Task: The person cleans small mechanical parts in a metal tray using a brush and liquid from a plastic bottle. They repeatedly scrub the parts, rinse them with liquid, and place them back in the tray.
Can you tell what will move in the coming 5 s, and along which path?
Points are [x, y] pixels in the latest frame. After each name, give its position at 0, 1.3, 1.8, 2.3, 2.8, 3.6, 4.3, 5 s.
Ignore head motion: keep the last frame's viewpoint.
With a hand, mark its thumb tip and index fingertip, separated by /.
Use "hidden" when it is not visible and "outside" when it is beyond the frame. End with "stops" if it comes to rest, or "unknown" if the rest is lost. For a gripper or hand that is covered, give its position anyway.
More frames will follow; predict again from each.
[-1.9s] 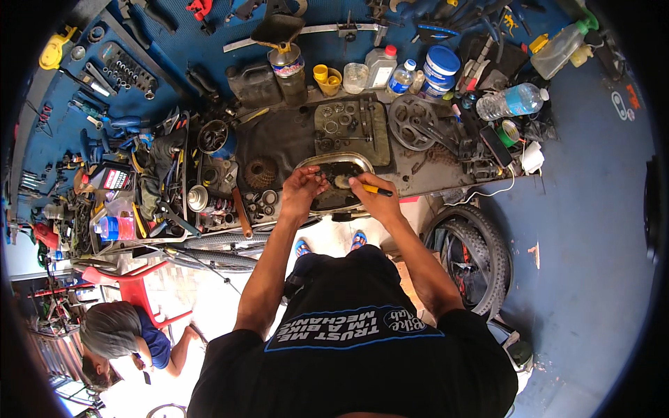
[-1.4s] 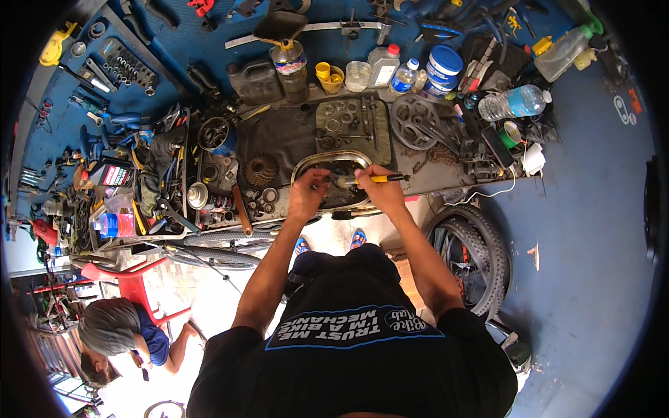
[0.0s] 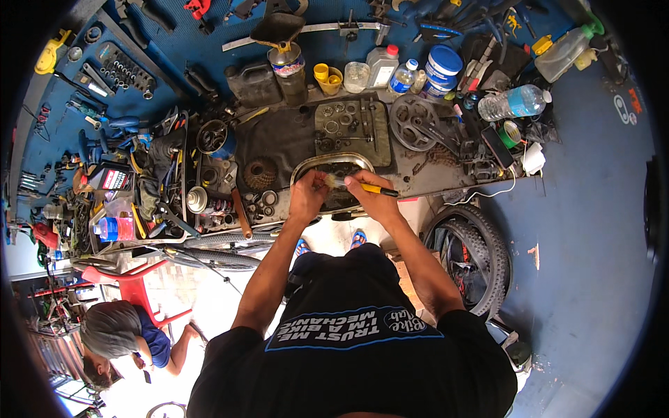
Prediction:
yellow-handled paintbrush: [363, 186] [368, 193] [371, 190] [386, 182] [382, 180] [378, 193] [378, 193] [371, 182]
small dark metal part: [323, 182] [321, 182] hidden hidden hidden hidden [335, 192] [335, 186]
left hand: [326, 188]/[323, 177] [324, 184]/[323, 175] [341, 190]/[345, 180] [342, 185]/[338, 176] [337, 183]/[330, 177] [339, 187]/[334, 179] [338, 194]/[333, 184] [333, 187]/[330, 180]
right hand: [347, 179]/[353, 183] [356, 189]/[364, 186] [358, 187]/[367, 186] [364, 176]/[369, 182] [359, 171]/[363, 179] [360, 185]/[363, 187] [364, 189]/[367, 188] [354, 172]/[359, 181]

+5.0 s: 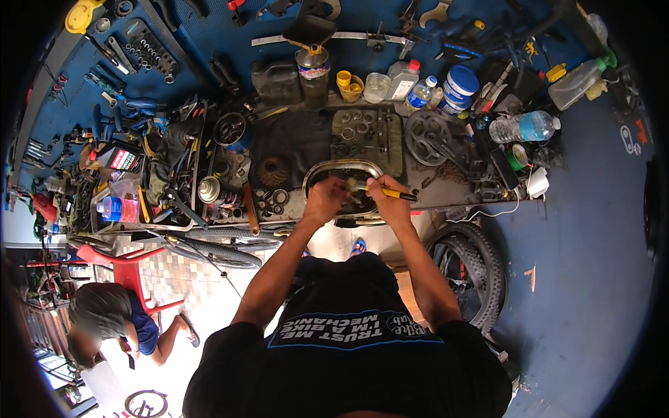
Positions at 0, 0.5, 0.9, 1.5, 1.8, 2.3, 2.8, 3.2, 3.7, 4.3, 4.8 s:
yellow-handled paintbrush: [383, 191] [381, 193] [374, 208] [377, 201] [375, 199] [371, 204] [388, 190] [389, 197] [377, 196] [378, 198] [373, 201]
right hand: [368, 180]/[371, 189] [366, 183]/[371, 194] [366, 206]/[373, 199] [363, 194]/[365, 190] [364, 194]/[366, 190] [363, 209]/[365, 192] [372, 185]/[374, 182] [369, 189]/[371, 185] [362, 194]/[363, 192] [365, 195]/[368, 190] [375, 204]/[370, 189]

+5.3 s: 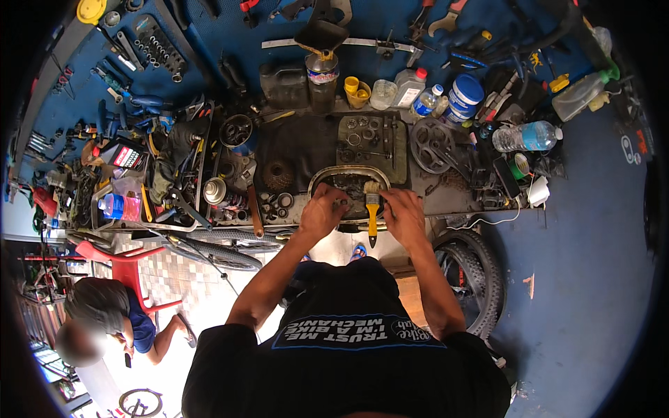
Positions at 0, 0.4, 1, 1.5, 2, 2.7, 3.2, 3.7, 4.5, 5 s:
clear plastic bottle of dark liquid: hidden hidden hidden hidden hidden [49, 198] [49, 198] [60, 176] [42, 191] [55, 254]
blue bottle cap: hidden hidden hidden hidden hidden hidden hidden [52, 169] [33, 178] [32, 228]
small dark metal part: [341, 202] [341, 194] [364, 158] hidden hidden hidden hidden hidden hidden hidden
left hand: [344, 208]/[343, 198] [345, 200]/[344, 190] [364, 163]/[362, 156] [354, 162]/[348, 150] [313, 257]/[306, 230] [108, 253]/[101, 248] [58, 206]/[55, 209] [62, 168]/[54, 180] [41, 183]/[34, 183] [52, 254]/[42, 223]
right hand: [388, 205]/[383, 191] [391, 209]/[390, 194] [401, 213]/[402, 197] [389, 216]/[390, 200] [353, 237]/[354, 223] [293, 289]/[288, 277] [168, 283]/[163, 274] [139, 276]/[140, 265] [138, 278]/[139, 270] [180, 329]/[177, 320]

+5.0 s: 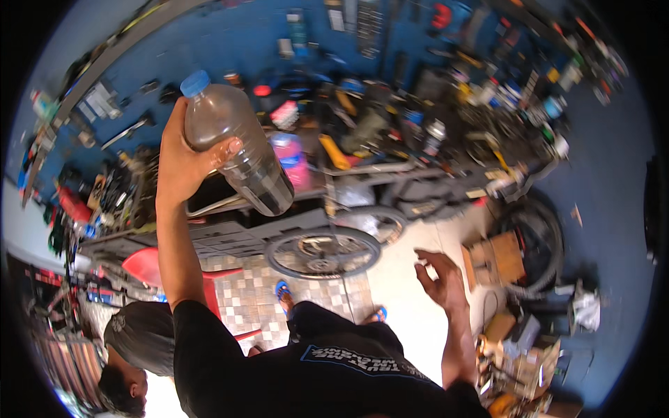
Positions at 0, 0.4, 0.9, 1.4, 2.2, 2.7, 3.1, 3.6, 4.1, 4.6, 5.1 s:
clear plastic bottle of dark liquid: [238, 146] [505, 220] [532, 226] [526, 177] [512, 145] [507, 144] stops
blue bottle cap: [194, 84] [500, 177] [534, 210] [526, 159] [498, 137] [491, 134] hidden hidden hidden hidden hidden
left hand: [242, 139]/[215, 94] [499, 236]/[500, 179] [531, 245]/[533, 204] [524, 167]/[531, 157] [501, 132]/[496, 135] [496, 133]/[488, 137] [480, 121]/[472, 130] [469, 141]/[460, 148] [463, 150]/[452, 155] stops
right hand: [418, 266]/[419, 252] [477, 273]/[512, 234] [506, 242]/[531, 215] [518, 199]/[527, 171] [513, 165]/[508, 136] stops

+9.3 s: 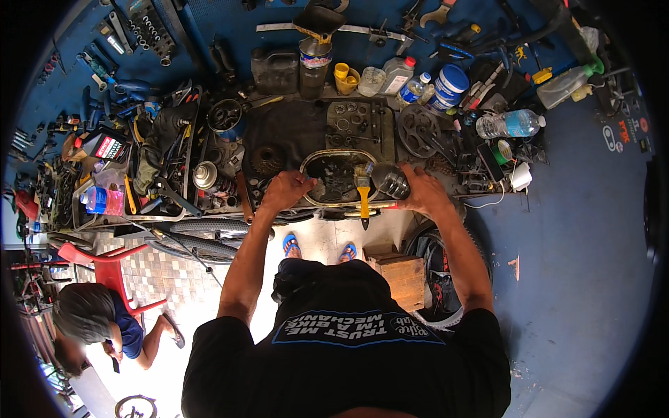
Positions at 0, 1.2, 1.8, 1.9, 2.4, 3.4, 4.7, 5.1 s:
yellow-handled paintbrush: [363, 193] [363, 193] [363, 193] [363, 193] [363, 193] [363, 193] [362, 192] [364, 170]
clear plastic bottle of dark liquid: [391, 181] [381, 196] [386, 233] [389, 234] [404, 257] hidden [393, 217] [393, 217]
blue bottle cap: hidden [359, 175] [390, 212] [394, 218] [416, 246] hidden hidden hidden
left hand: [316, 182]/[302, 183] [361, 182]/[355, 168] [386, 216]/[362, 216] [392, 219]/[368, 216] [410, 252]/[422, 244] [345, 272]/[344, 257] [323, 194]/[319, 183] [344, 186]/[345, 166]
right hand: [400, 210]/[401, 163] [391, 223]/[397, 177] [386, 256]/[406, 216] [387, 256]/[410, 218] [402, 273]/[419, 241] [375, 238]/[388, 228] [368, 216]/[355, 207] [370, 193]/[364, 184]

